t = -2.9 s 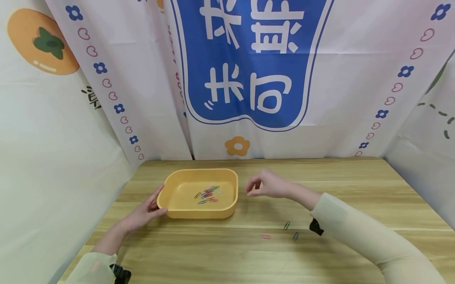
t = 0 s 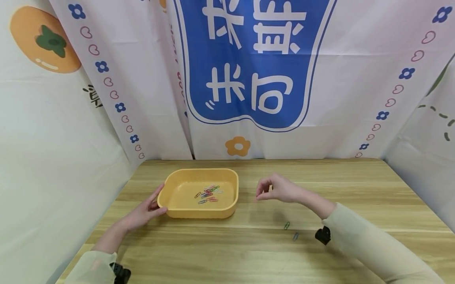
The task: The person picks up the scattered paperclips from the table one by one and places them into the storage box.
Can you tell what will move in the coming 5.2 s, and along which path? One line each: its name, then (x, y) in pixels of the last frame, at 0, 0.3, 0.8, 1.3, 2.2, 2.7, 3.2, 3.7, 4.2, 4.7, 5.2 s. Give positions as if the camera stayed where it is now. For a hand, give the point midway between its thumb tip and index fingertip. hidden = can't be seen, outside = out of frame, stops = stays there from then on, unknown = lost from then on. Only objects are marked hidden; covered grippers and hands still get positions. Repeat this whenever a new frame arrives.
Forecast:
pink paperclip: (257, 199) (247, 190) (229, 179) (216, 178) hidden hidden hidden hidden hidden hidden hidden
right hand: (250, 198) (240, 190) (224, 179) (210, 177) (206, 182) (208, 180) (231, 175) (257, 190) (278, 216) (281, 225) (282, 225)

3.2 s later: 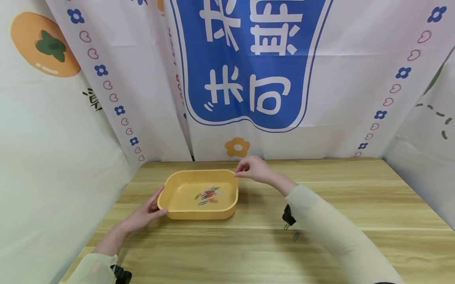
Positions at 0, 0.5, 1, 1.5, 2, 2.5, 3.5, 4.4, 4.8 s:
green paperclip: (286, 226) (286, 226) (286, 226) (286, 226) (286, 226) (285, 223) (263, 199) (219, 183) (211, 182)
right hand: (230, 176) (256, 191) (277, 217) (280, 225) (282, 225) (279, 222) (256, 199) (215, 182) (207, 182)

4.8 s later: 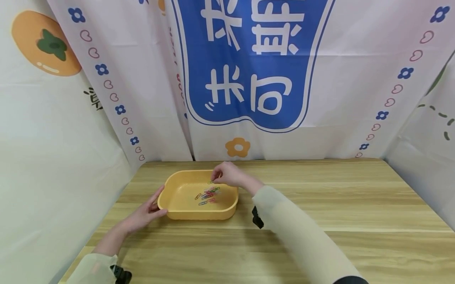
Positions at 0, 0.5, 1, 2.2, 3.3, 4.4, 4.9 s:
blue paperclip: (296, 237) (296, 237) (296, 237) (296, 237) (295, 236) (291, 220) (283, 211)
right hand: (207, 182) (204, 181) (206, 180) (270, 209) (289, 235) (285, 219) (279, 210)

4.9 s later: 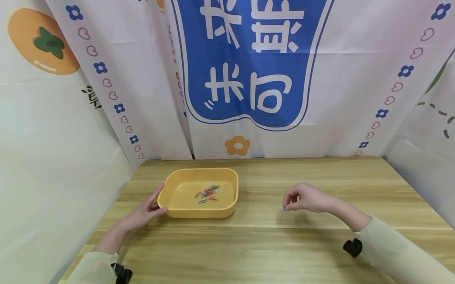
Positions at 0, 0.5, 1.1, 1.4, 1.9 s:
blue paperclip: (283, 210) (273, 197) (247, 174) (231, 170) (219, 172)
right hand: (279, 209) (269, 196) (242, 174) (227, 170) (214, 171)

